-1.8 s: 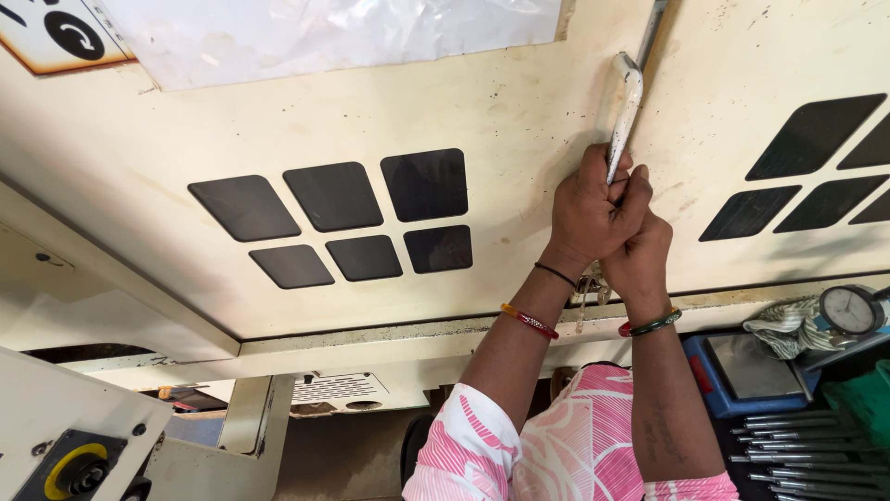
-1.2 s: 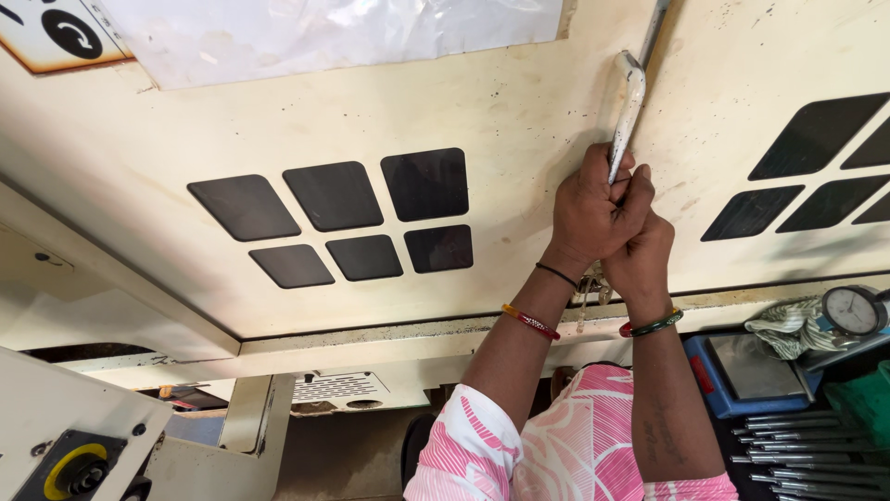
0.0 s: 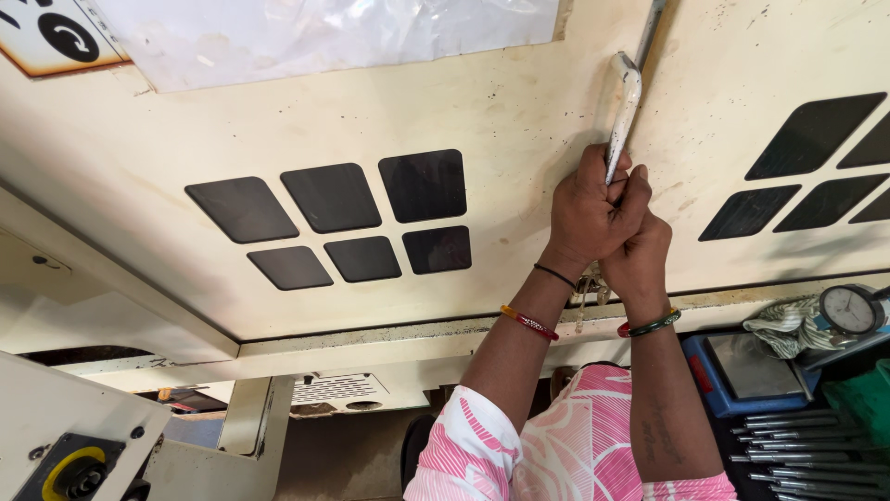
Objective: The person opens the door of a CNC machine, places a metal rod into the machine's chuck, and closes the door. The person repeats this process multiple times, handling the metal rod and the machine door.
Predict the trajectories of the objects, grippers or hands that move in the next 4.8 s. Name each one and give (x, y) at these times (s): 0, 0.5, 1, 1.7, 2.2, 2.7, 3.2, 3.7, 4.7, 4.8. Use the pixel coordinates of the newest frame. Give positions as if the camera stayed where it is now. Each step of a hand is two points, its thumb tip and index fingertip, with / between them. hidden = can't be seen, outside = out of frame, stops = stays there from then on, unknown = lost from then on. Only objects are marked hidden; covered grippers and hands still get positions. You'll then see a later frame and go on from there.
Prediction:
cream sliding machine door with paper sheet: (384, 146) (384, 146) (384, 146) (384, 146) (384, 145) (383, 144) (384, 145) (386, 144) (312, 133) (273, 133)
cream sliding machine door with six windows: (765, 142) (766, 141) (766, 141) (769, 143) (771, 142) (771, 142) (772, 142) (773, 142) (794, 98) (758, 105)
left hand: (643, 173)/(623, 166) (643, 174)/(623, 167) (644, 174)/(623, 167) (644, 174)/(624, 167) (645, 174)/(623, 169) (645, 175)/(623, 167) (645, 174)/(624, 167) (646, 174)/(624, 168) (565, 173)/(543, 186) (523, 173)/(502, 189)
right hand: (602, 216)/(606, 209) (603, 216)/(606, 209) (602, 216)/(607, 208) (603, 215)/(606, 206) (603, 215)/(605, 206) (604, 214)/(605, 206) (604, 214)/(606, 205) (605, 215)/(608, 205) (607, 217)/(610, 199) (581, 220)/(578, 213)

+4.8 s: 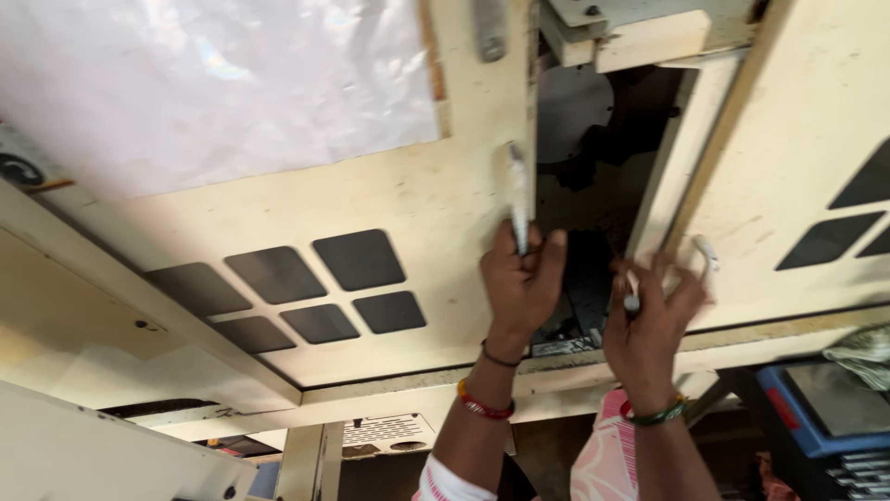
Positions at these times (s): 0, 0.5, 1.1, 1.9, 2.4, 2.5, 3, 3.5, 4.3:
cream sliding machine door with paper sheet: (313, 209) (192, 220) (79, 233) (90, 243) (80, 242) (81, 242) (85, 241) (93, 246) (119, 248)
cream sliding machine door with six windows: (814, 181) (620, 289) stops
steel rod (blank): (630, 289) (470, 255) (362, 218) (383, 184) (354, 186) (352, 186) (349, 189) (343, 188) (323, 202)
steel rod (machined): hidden (354, 185) (299, 176) (359, 191) (305, 206) (306, 209) (311, 224) (303, 219) (262, 338)
left hand: (558, 232)/(537, 248) (350, 264)/(333, 265) (211, 294)/(193, 299) (213, 301)/(196, 307) (212, 301)/(193, 308) (212, 300)/(193, 308) (209, 301)/(190, 311) (212, 304)/(193, 314) (213, 287)/(200, 295)
right hand: (622, 276)/(618, 269) (503, 233)/(513, 230) (372, 175)/(401, 187) (425, 178)/(436, 165) (379, 190)/(406, 181) (378, 191)/(399, 181) (381, 212)/(400, 188) (381, 212)/(398, 187) (332, 330)/(328, 314)

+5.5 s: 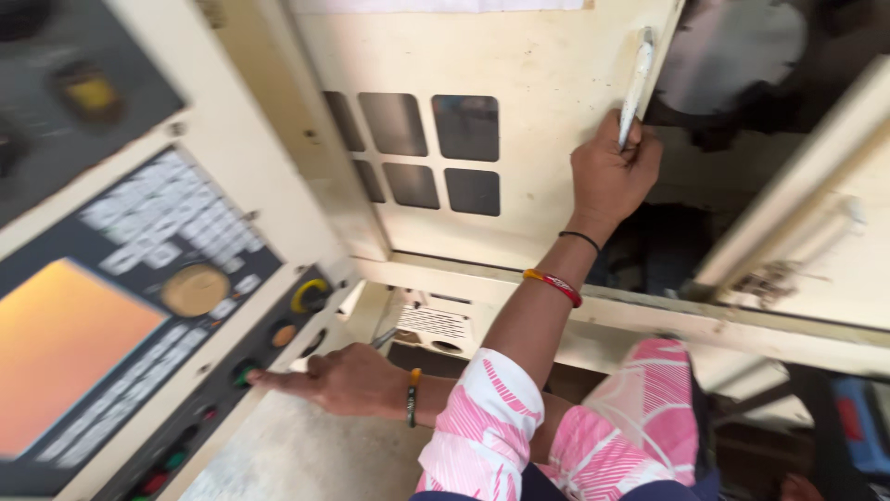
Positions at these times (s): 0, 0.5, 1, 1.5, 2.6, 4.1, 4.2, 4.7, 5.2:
cream sliding machine door with paper sheet: (466, 104) (566, 87) (598, 85) (607, 93) stops
steel rod (machined): (378, 342) (678, 422) outside outside outside outside outside outside outside
left hand: (651, 133)/(635, 139) (827, 141)/(799, 152) outside/(882, 153) outside stops
right hand: (318, 382)/(274, 366) (595, 320)/(594, 298) outside outside outside outside outside outside outside

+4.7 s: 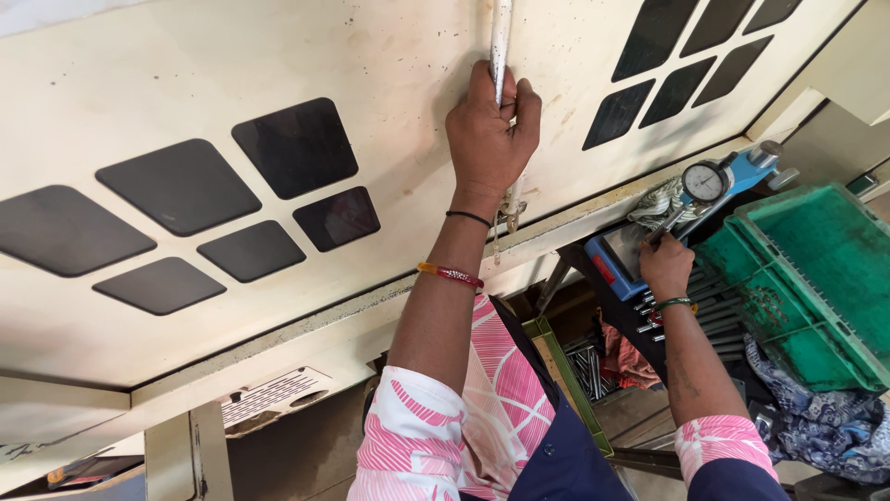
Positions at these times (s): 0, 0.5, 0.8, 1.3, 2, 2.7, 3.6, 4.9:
cream sliding machine door with paper sheet: (242, 136) (240, 134) (238, 132) (241, 133) (270, 135) (290, 117) (275, 123) (253, 125)
steel rod (machined): (665, 227) (669, 224) (679, 227) (698, 255) (876, 259) hidden hidden hidden
right hand: (641, 242)/(650, 239) (646, 228)/(662, 228) (660, 229)/(670, 229) (691, 248)/(686, 254) (864, 258)/(859, 268) (848, 321)/(861, 326) (880, 259)/outside (720, 270)/(728, 289)

